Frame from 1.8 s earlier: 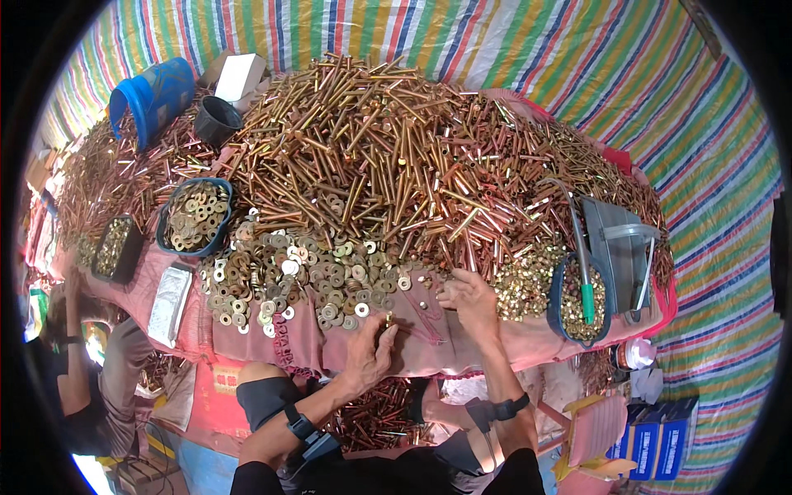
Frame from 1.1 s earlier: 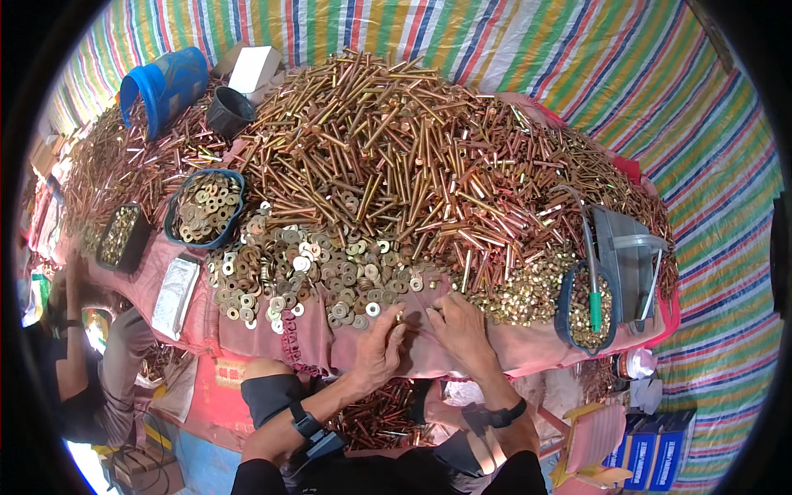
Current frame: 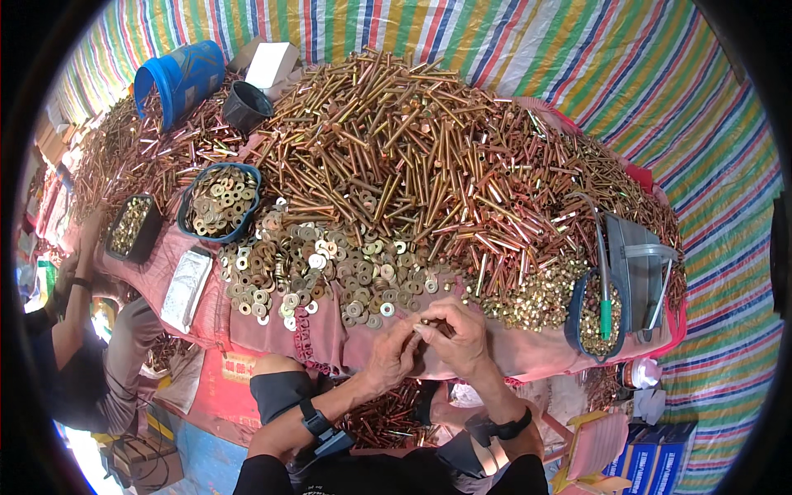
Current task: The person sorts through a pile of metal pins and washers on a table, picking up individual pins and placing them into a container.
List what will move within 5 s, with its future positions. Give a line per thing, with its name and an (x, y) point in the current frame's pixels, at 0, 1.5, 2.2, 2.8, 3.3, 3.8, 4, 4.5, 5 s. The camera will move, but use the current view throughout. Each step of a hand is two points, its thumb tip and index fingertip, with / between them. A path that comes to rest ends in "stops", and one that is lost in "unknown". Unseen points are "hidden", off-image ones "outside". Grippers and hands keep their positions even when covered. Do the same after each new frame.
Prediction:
left hand: (419, 336)/(423, 313) (434, 390)/(427, 380) (435, 394)/(429, 379) (430, 374)/(430, 365) (431, 373)/(425, 369) (434, 375)/(425, 370) (434, 376)/(426, 370) (436, 373)/(435, 363) (395, 356)/(391, 343)
right hand: (422, 326)/(425, 311) (435, 246)/(422, 239) (417, 231)/(418, 228) (407, 213)/(413, 195) (415, 220)/(406, 187) (416, 229)/(409, 201) (413, 219)/(406, 197) (419, 221)/(413, 210) (417, 214)/(413, 209)

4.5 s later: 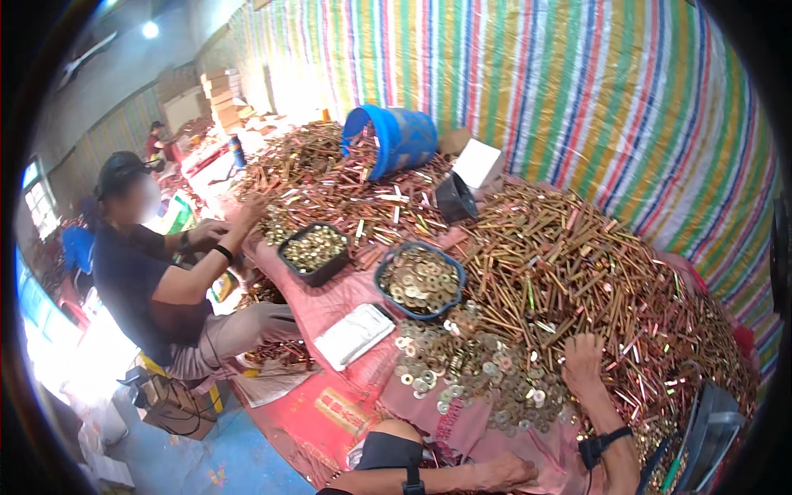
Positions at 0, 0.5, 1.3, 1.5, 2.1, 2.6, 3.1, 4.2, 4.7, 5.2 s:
left hand: (524, 485)/(528, 478) (515, 461)/(518, 450) (446, 437)/(446, 428) (457, 442)/(451, 436) (464, 447)/(456, 442) (462, 445)/(455, 440) (468, 448)/(461, 442) stops
right hand: (570, 359)/(570, 349) (570, 352)/(569, 347) (583, 348)/(581, 334) (580, 351)/(579, 336) (579, 345)/(577, 329) (577, 345)/(576, 326) (578, 344)/(576, 322) (574, 349)/(572, 327) (574, 349)/(571, 326) (584, 335)/(580, 320)

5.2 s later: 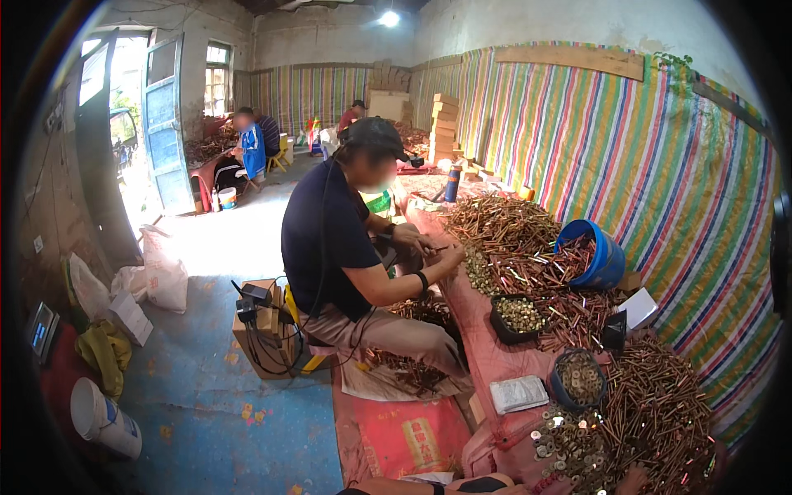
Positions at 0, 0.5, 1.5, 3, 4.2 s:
left hand: outside outside outside outside/(573, 489) outside

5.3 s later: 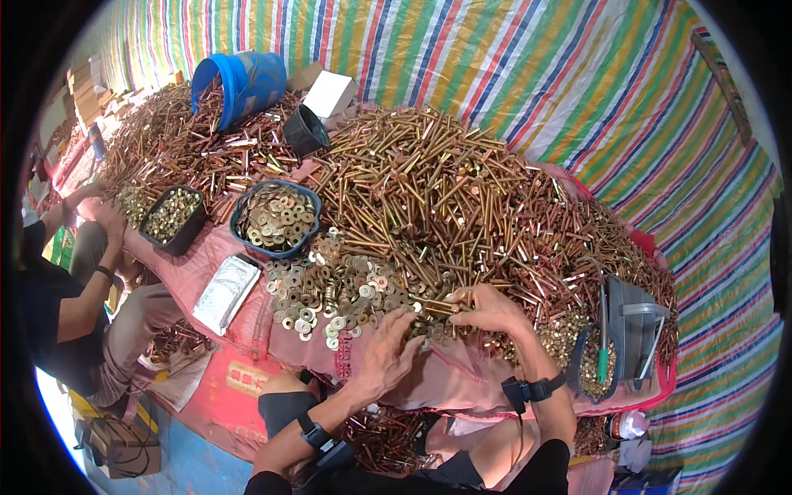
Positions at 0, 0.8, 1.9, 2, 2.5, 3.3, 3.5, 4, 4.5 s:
bunch of brass-coloured bolts: hidden hidden hidden hidden hidden hidden (423, 347) (421, 358) (423, 365)
long brass-coloured bolt: hidden hidden (501, 353) (499, 364) (504, 375) (470, 354) (442, 358) hidden hidden
left hand: (419, 338)/(414, 314) (429, 341)/(429, 308) (417, 349)/(416, 343) (414, 351)/(416, 345) (423, 353)/(416, 344) (439, 346)/(430, 343) (433, 345)/(426, 346) (429, 361)/(431, 352) (435, 369)/(437, 354)
right hand: (455, 319)/(448, 305) (455, 345)/(462, 319) (513, 321)/(506, 327) (502, 328)/(500, 332) (487, 350)/(491, 352) (461, 357)/(468, 366) (439, 366)/(446, 366) (455, 349)/(456, 351) (458, 336)/(458, 326)

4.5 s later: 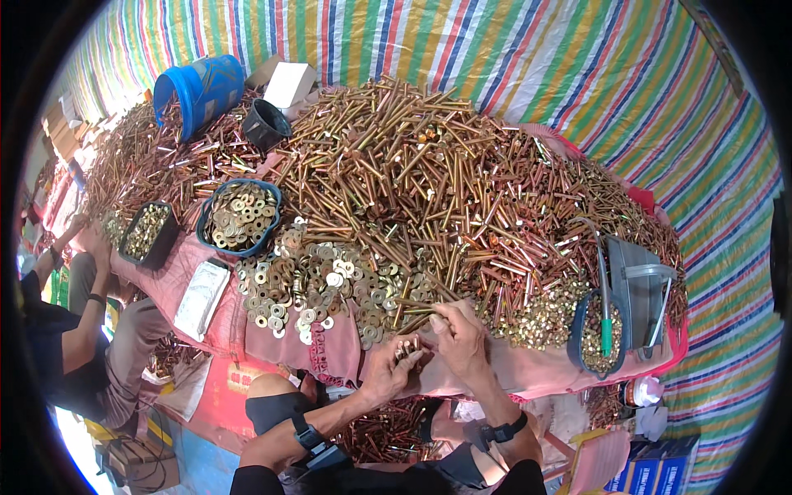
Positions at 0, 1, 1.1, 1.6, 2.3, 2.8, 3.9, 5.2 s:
bunch of brass-coloured bolts: (405, 351) (396, 351) (377, 343) (375, 334) (400, 346) (398, 343) (371, 334) (386, 352)
left hand: (418, 355)/(419, 339) (403, 346)/(405, 343) (380, 335)/(383, 335) (380, 323)/(381, 323) (404, 335)/(403, 337) (409, 340)/(405, 320) (391, 334)/(379, 318) (404, 355)/(402, 347)
right hand: (437, 318)/(436, 307) (437, 327)/(435, 317) (424, 334)/(422, 324) (410, 328)/(429, 340) (421, 334)/(427, 338) (416, 351)/(419, 337) (414, 312)/(420, 314) (443, 296)/(452, 284)

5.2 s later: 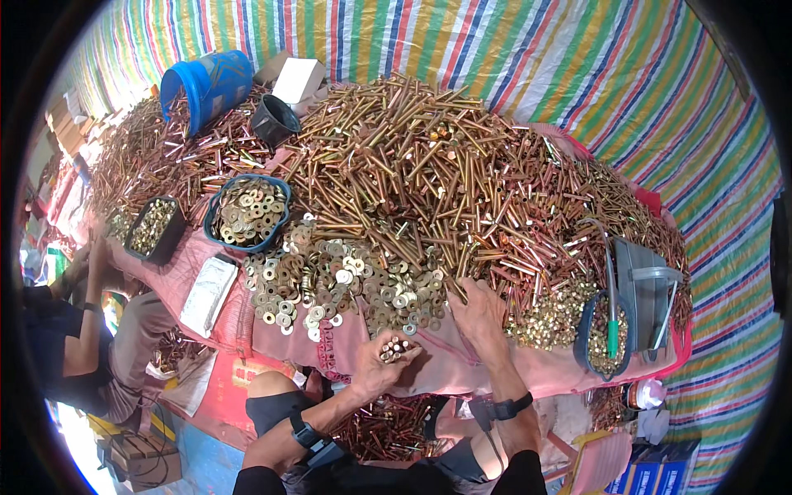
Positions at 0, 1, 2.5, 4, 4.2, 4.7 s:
bunch of brass-coloured bolts: (395, 350) (381, 332) (395, 340) (419, 394) (422, 397) (423, 381)
left hand: (412, 354)/(410, 345) (396, 325)/(389, 316) (413, 345)/(405, 333) (418, 403)/(436, 382) (418, 403)/(437, 383) (417, 388)/(435, 367)
right hand: (452, 295)/(461, 283) (412, 348)/(407, 324) (423, 352)/(424, 344) (426, 281)/(404, 276) (395, 327)/(375, 341) (451, 271)/(405, 277)

